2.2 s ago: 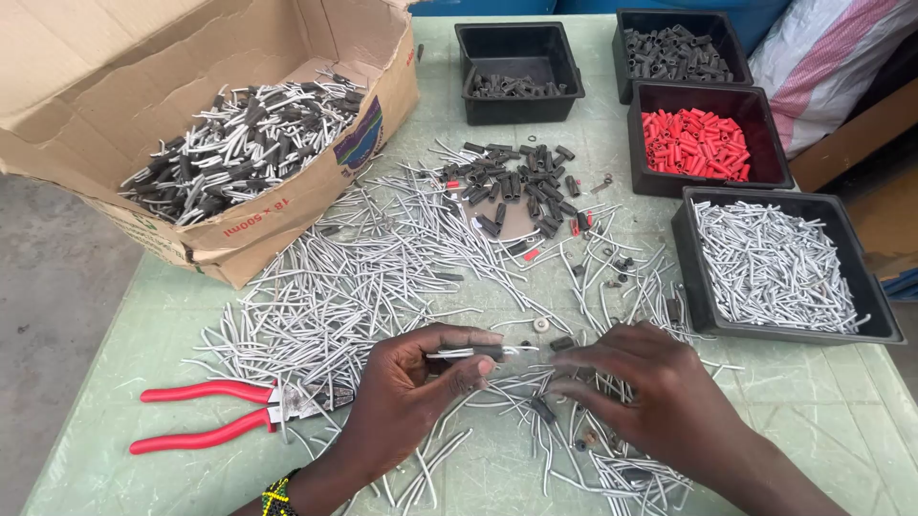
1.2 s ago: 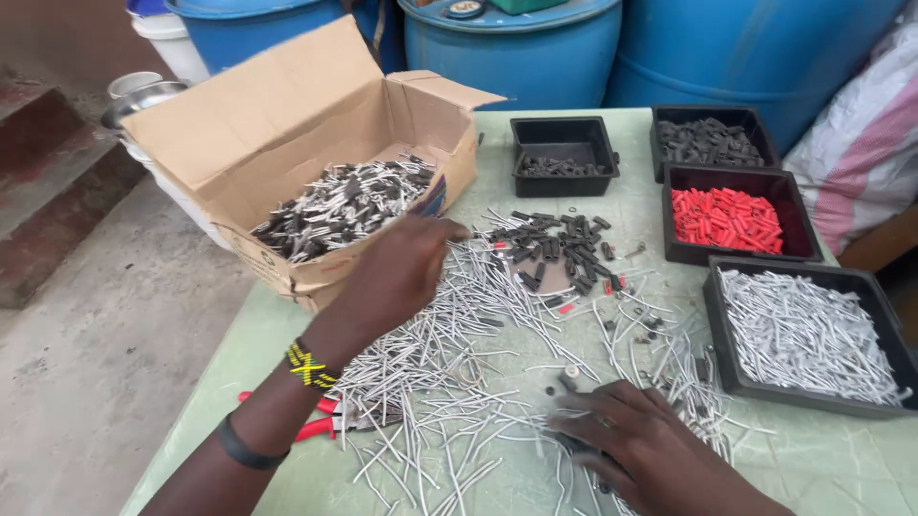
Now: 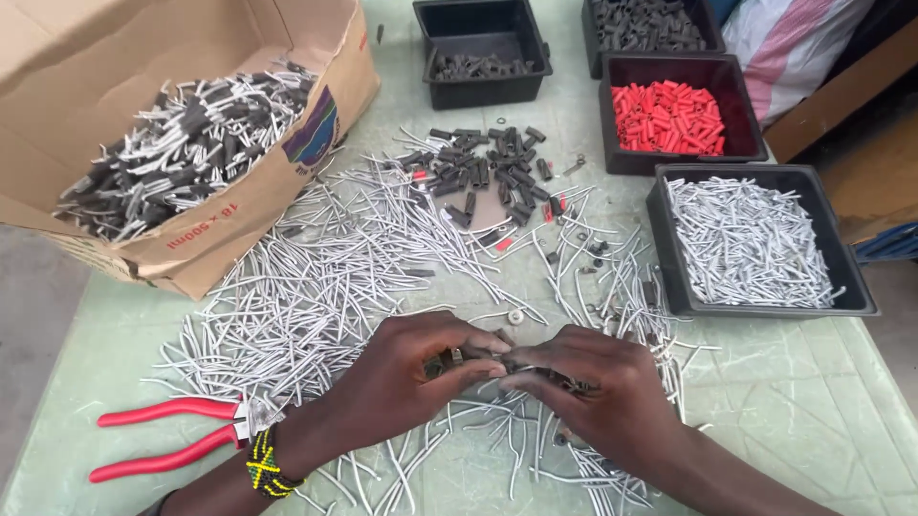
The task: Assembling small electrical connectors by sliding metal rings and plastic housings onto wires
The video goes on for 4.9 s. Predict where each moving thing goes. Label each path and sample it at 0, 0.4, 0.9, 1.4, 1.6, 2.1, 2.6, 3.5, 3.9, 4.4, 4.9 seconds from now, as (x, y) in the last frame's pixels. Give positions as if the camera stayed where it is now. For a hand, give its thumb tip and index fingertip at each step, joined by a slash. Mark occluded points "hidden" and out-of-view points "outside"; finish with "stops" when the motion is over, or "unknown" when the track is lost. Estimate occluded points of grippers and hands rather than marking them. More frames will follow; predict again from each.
black connector sleeve with white wires: (488, 358) (461, 342) (472, 345) (484, 358) (483, 360) (481, 368) (504, 386) (492, 369) (500, 381) (493, 369) (495, 369)
left hand: (496, 376)/(503, 349) (476, 346)/(470, 326) (478, 347)/(473, 334) (477, 371)/(491, 349) (480, 370)/(488, 350) (495, 375)/(489, 355) (502, 405)/(503, 375) (484, 376)/(493, 351) (479, 390)/(501, 386) (482, 381)/(498, 373) (481, 380)/(496, 359)
right hand: (514, 383)/(506, 357) (514, 406)/(496, 384) (536, 405)/(528, 400) (554, 362)/(529, 344) (545, 366)/(529, 344) (550, 370)/(530, 357) (522, 394)/(523, 377) (547, 370)/(544, 353) (540, 382)/(531, 368) (547, 379)/(538, 366) (543, 382)/(526, 358)

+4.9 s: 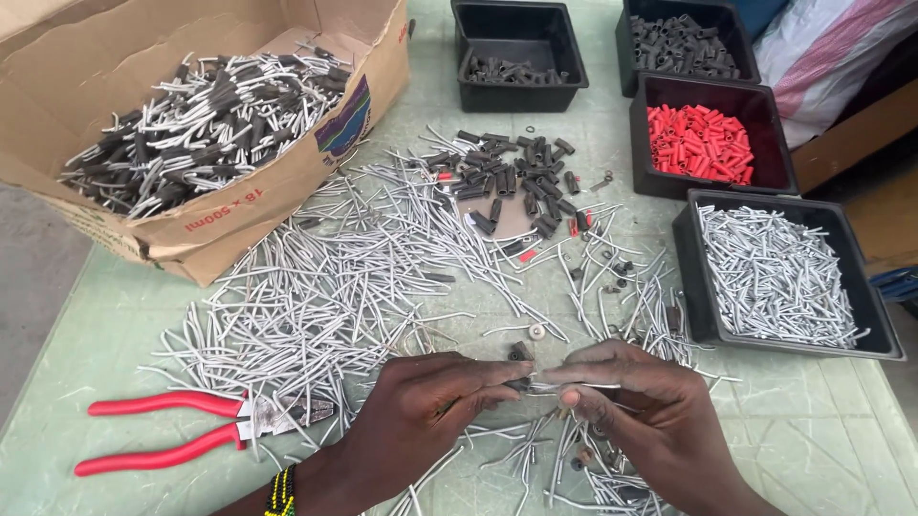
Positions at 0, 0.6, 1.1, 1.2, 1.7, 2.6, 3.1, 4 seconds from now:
black connector sleeve with white wires: (519, 384) (516, 382) (517, 385) (517, 382) (521, 389) (508, 368) (512, 371) (517, 384)
short white wire: (581, 384) (578, 379) (558, 380) (558, 383) (564, 387) (604, 339) hidden hidden
left hand: (505, 394)/(522, 374) (501, 394)/(520, 391) (505, 399)/(519, 385) (495, 391)/(516, 393) (503, 396)/(521, 393) (497, 383)/(515, 356) (501, 384)/(512, 368) (515, 396)/(516, 373)
right hand: (568, 401)/(549, 374) (567, 394)/(568, 378) (585, 393)/(566, 370) (586, 391)/(568, 376) (556, 402)/(555, 381) (608, 352)/(564, 303) (592, 367)/(542, 350) (573, 396)/(559, 385)

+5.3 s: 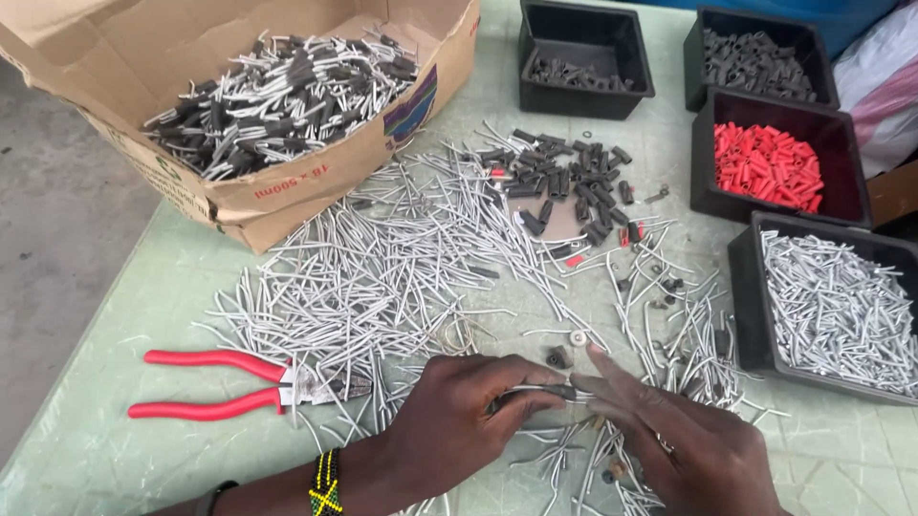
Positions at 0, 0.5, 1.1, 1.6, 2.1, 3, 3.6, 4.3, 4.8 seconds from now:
black connector sleeve with white wires: hidden hidden hidden hidden hidden hidden (565, 266) (541, 365) (555, 369)
left hand: (552, 396)/(557, 393) (561, 406)/(556, 383) (545, 408)/(568, 385) (568, 424)/(569, 380) (555, 390)/(560, 365) (499, 220)/(511, 217) (554, 284)/(569, 260) (517, 373)/(536, 356) (532, 375)/(549, 358)
right hand: (608, 412)/(601, 366) (598, 403)/(597, 388) (586, 422)/(583, 397) (592, 413)/(596, 393) (590, 419)/(604, 331) (558, 485)/(539, 406) (612, 453)/(602, 406) (654, 371)/(642, 374) (628, 417)/(618, 404)

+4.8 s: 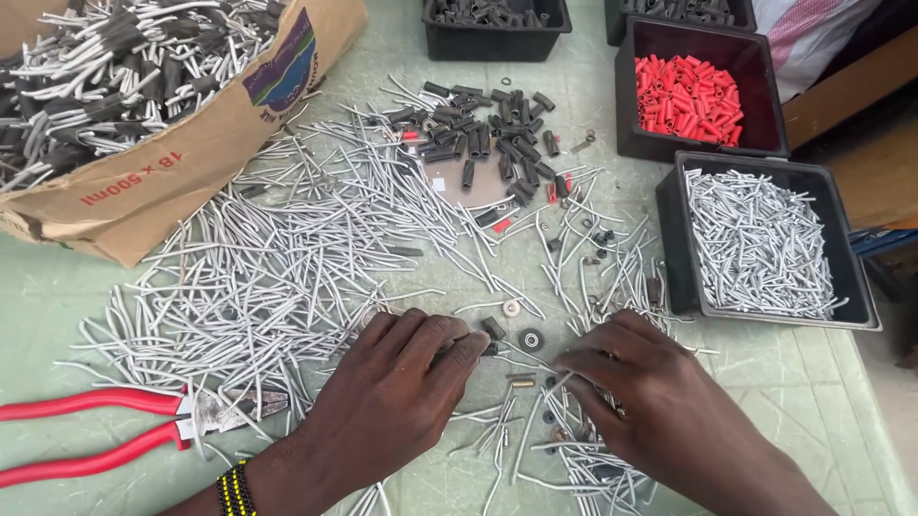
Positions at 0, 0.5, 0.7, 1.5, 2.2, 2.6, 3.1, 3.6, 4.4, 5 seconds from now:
black connector sleeve with white wires: (486, 348) (495, 362) (500, 368) (510, 381) (490, 356) (500, 367) (489, 347) (497, 355) (461, 325) (507, 379)
left hand: (462, 358)/(478, 338) (482, 369)/(496, 347) (482, 376)/(500, 352) (478, 384)/(501, 367) (465, 357)/(488, 338) (476, 375)/(495, 353) (465, 351)/(482, 333) (470, 358)/(489, 343) (436, 344)/(459, 327) (494, 396)/(488, 373)
right hand: (565, 384)/(555, 372) (564, 371)/(563, 355) (552, 383)/(538, 356) (535, 399)/(537, 366) (606, 368)/(593, 350) (564, 396)/(554, 373) (577, 395)/(567, 360) (595, 374)/(593, 350) (600, 347)/(624, 342) (547, 398)/(551, 374)

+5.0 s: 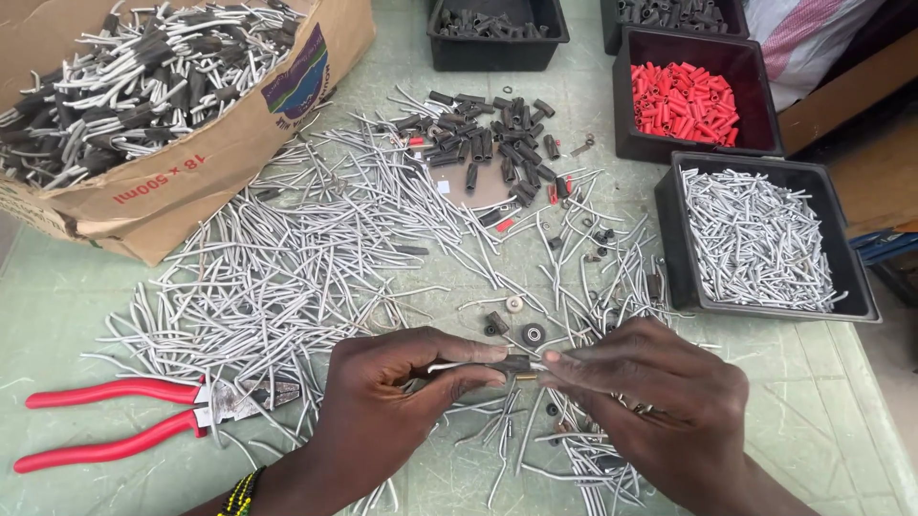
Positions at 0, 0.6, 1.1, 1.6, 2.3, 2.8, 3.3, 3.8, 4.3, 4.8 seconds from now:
black connector sleeve with white wires: (512, 365) (498, 345) (503, 352) (508, 358) (496, 351) (511, 361) (519, 392) (164, 44) hidden hidden
left hand: (499, 381)/(494, 359) (478, 345)/(489, 331) (488, 357)/(494, 338) (487, 361)/(496, 342) (490, 362)/(480, 340) (501, 379)/(495, 353) (507, 412)/(498, 386) (216, 57)/(206, 26) (456, 209)/(479, 207) (527, 252)/(537, 250)
right hand: (551, 384)/(554, 360) (576, 384)/(558, 365) (586, 371)/(567, 354) (582, 370)/(558, 360) (564, 358)/(537, 321) (548, 363)/(545, 346) (533, 414)/(546, 411) (540, 406)/(529, 394) (597, 418)/(593, 332) (599, 334)/(589, 309)

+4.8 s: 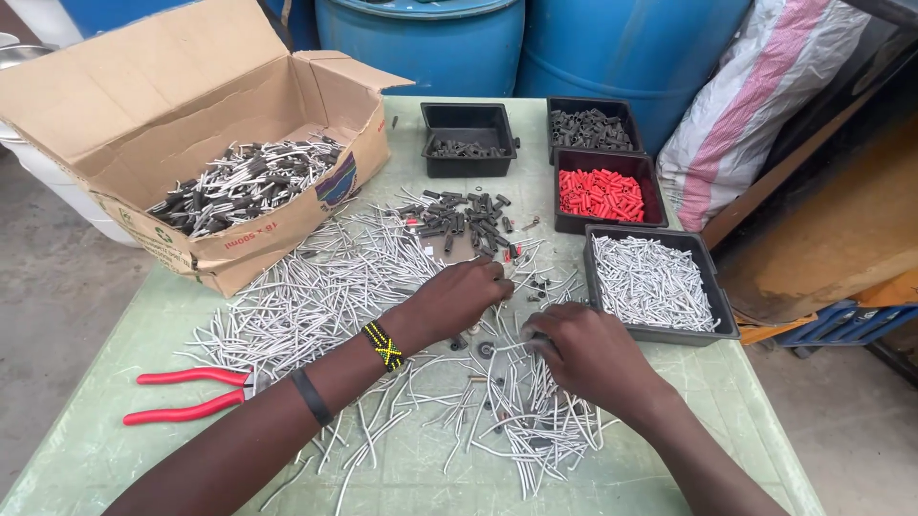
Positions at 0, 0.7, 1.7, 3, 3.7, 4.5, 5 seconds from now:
left hand: (490, 296)/(497, 295) (419, 349)/(434, 333) (418, 348)/(420, 323) (421, 347)/(416, 335) (421, 346)/(416, 335) (422, 347)/(416, 336) (429, 354)/(420, 345)
right hand: (536, 348)/(531, 332) (513, 315)/(505, 302) (464, 345)/(462, 332) (465, 361)/(461, 341) (468, 344)/(456, 327) (470, 348)/(462, 336) (458, 350)/(462, 332)

